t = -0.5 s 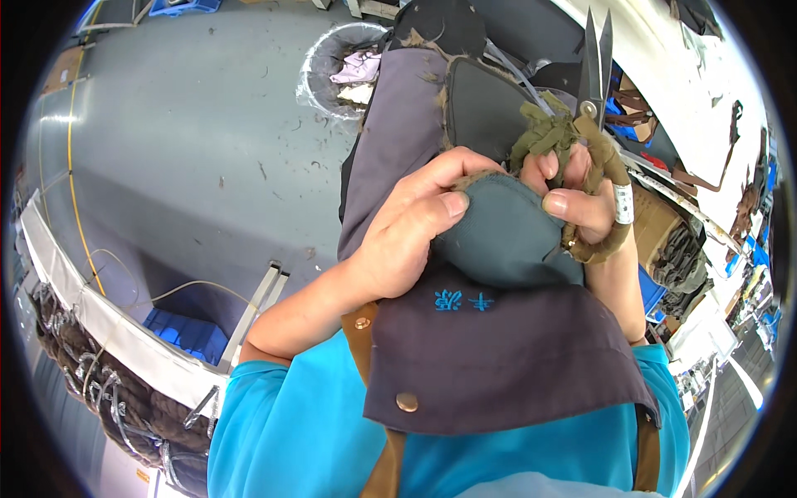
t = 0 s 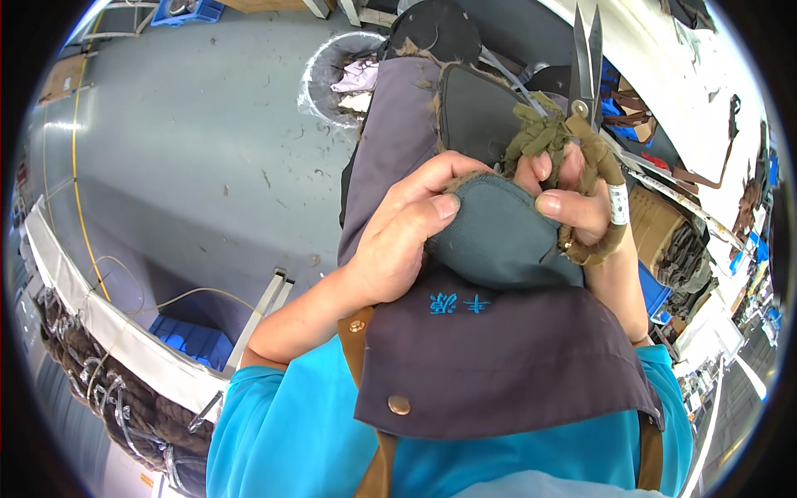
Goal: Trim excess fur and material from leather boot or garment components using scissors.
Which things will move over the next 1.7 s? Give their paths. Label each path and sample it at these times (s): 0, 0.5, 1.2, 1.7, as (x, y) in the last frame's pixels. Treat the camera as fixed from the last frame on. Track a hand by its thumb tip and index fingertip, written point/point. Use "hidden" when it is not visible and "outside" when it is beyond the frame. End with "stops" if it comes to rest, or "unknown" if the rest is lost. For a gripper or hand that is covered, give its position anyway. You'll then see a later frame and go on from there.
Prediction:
scissors with cloth-wrapped handles: (584, 131) (584, 128) (601, 130) (667, 182)
dark green fur-lined leather piece: (498, 233) (499, 227) (519, 234) (534, 253)
left hand: (454, 201)/(489, 180) (452, 194)/(490, 176) (524, 210)/(522, 191) (526, 226)/(524, 209)
right hand: (541, 204)/(541, 161) (543, 199)/(542, 161) (555, 201)/(561, 166) (641, 240)/(627, 202)

